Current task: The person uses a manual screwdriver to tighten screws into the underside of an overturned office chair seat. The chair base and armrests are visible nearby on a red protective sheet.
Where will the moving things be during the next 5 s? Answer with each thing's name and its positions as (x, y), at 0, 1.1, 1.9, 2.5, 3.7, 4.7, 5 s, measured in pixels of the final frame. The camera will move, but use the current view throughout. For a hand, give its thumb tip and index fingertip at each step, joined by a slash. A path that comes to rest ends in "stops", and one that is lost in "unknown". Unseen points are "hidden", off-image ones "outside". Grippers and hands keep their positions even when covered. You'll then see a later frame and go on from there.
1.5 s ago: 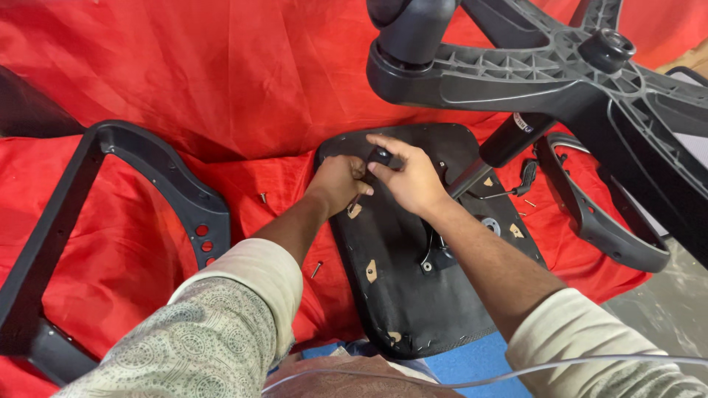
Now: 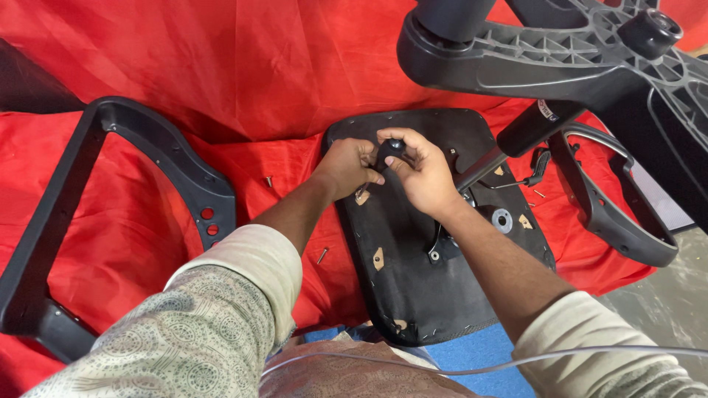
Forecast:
black-handled screwdriver: (387, 155) (381, 157) (386, 157) (378, 157) (382, 171) (371, 170) (371, 170)
left hand: (380, 181)/(384, 165) (374, 186)/(369, 175) (373, 181)/(375, 172) (381, 181)/(382, 173) (335, 207)/(355, 191) (331, 208)/(351, 192) (331, 206)/(359, 194)
right hand: (386, 160)/(379, 135) (374, 173)/(376, 145) (380, 171)/(373, 141) (379, 168)/(366, 139) (387, 180)/(384, 159) (364, 187)/(355, 162) (360, 183)/(360, 162)

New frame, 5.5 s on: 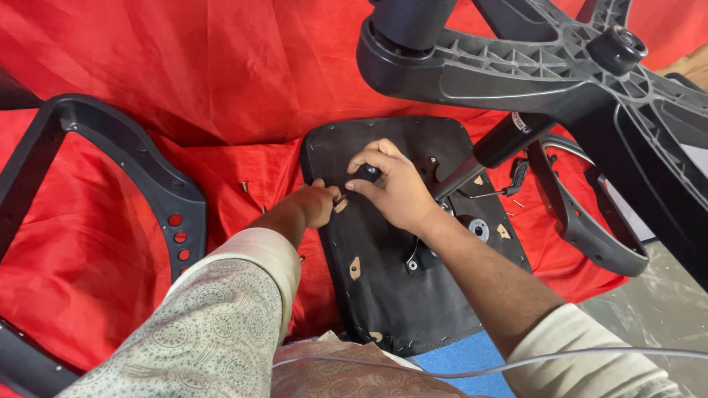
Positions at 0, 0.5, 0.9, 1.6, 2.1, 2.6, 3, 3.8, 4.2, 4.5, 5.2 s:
black-handled screwdriver: (364, 176) (368, 173) (363, 170) (375, 170) (363, 172) (367, 175) (368, 176) (376, 182) (376, 182) (378, 180) (366, 177)
left hand: (320, 212)/(339, 198) (326, 212)/(345, 201) (329, 212)/(342, 200) (336, 215)/(341, 201) (340, 210)/(340, 197) (325, 211)/(334, 194) (338, 202)/(333, 193) (325, 213)/(338, 197) (321, 217)/(339, 199) (323, 218)/(341, 201) (324, 211)/(343, 198)
right hand: (350, 187)/(352, 171) (354, 178)/(364, 158) (354, 185)/(352, 158) (361, 173)/(370, 155) (358, 182)/(363, 160) (364, 183)/(375, 157) (368, 181)/(372, 159) (370, 177)/(386, 170) (367, 177)/(390, 171) (371, 178)/(392, 177) (364, 188)/(368, 160)

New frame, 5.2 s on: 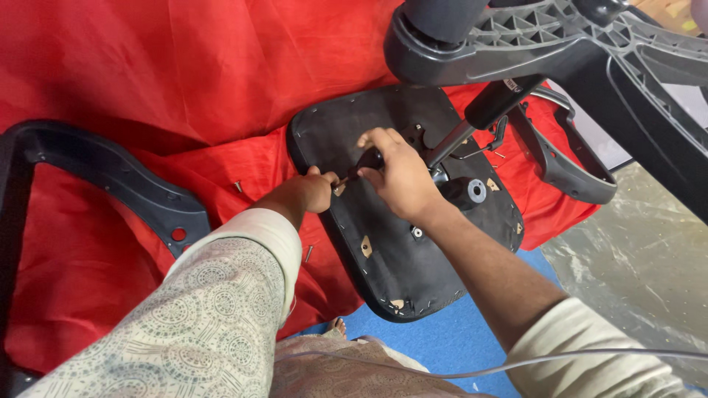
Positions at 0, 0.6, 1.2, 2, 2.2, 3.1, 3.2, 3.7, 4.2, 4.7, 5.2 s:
left hand: (319, 198)/(335, 180) (324, 195)/(336, 186) (323, 198)/(334, 186) (326, 194)/(328, 185) (328, 193)/(331, 182) (343, 187)/(333, 184) (342, 189)/(332, 181) (336, 190)/(328, 182) (338, 192)/(328, 185) (334, 196)/(333, 184) (330, 197)/(326, 189)
right hand: (363, 175)/(363, 147) (353, 181)/(355, 153) (358, 172)/(370, 144) (359, 185)/(356, 162) (348, 174)/(361, 163) (363, 179)/(357, 151) (355, 174)/(363, 151) (355, 178)/(349, 154) (356, 175)/(352, 157) (347, 180)/(343, 161) (354, 179)/(351, 153)

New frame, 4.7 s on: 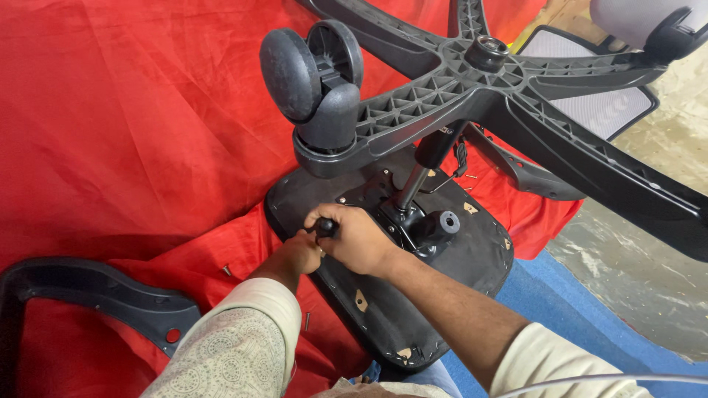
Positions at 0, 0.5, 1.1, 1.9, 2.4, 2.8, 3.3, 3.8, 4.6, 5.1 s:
right hand: (320, 246)/(311, 229) (325, 243)/(315, 221) (324, 240)/(318, 220) (312, 237)/(314, 224) (309, 239)/(315, 224) (291, 247)/(298, 231) (308, 238)/(306, 218) (326, 239)/(315, 218) (311, 241)/(316, 211) (314, 239)/(313, 223)

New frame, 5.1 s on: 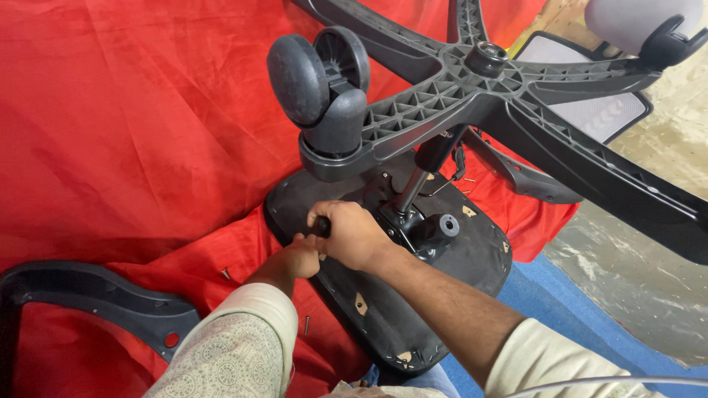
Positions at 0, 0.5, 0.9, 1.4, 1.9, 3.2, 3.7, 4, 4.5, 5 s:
right hand: (315, 243)/(314, 227) (313, 250)/(305, 220) (316, 241)/(322, 226) (309, 244)/(320, 227) (310, 243)/(318, 221) (310, 236)/(322, 219) (317, 247)/(310, 218) (319, 238)/(315, 210) (317, 235)/(326, 220) (304, 247)/(318, 222)

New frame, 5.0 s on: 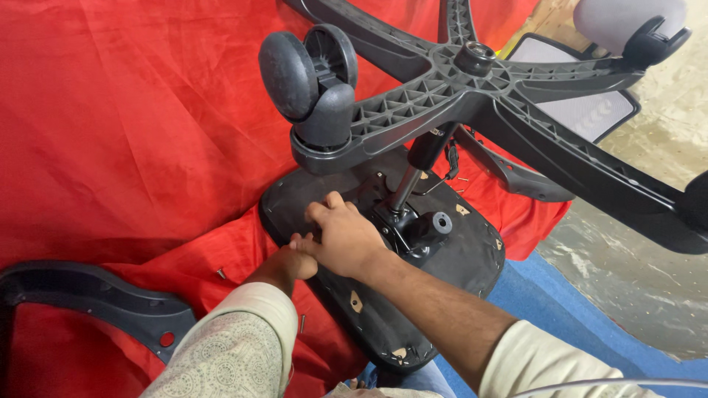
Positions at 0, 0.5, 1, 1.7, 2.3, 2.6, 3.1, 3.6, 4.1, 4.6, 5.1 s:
black-handled screwdriver: (316, 233) (320, 231) (322, 228) (318, 229) (325, 239) (324, 233) (328, 230) (358, 222) (354, 234) (346, 241) (337, 240)
right hand: (300, 246)/(314, 221) (322, 246)/(307, 224) (320, 242)/(303, 216) (306, 246)/(307, 219) (325, 250)/(315, 239) (324, 243)/(315, 228) (330, 242)/(327, 224) (357, 231)/(360, 211) (356, 242)/(357, 225) (357, 248)/(346, 239) (334, 251)/(333, 240)

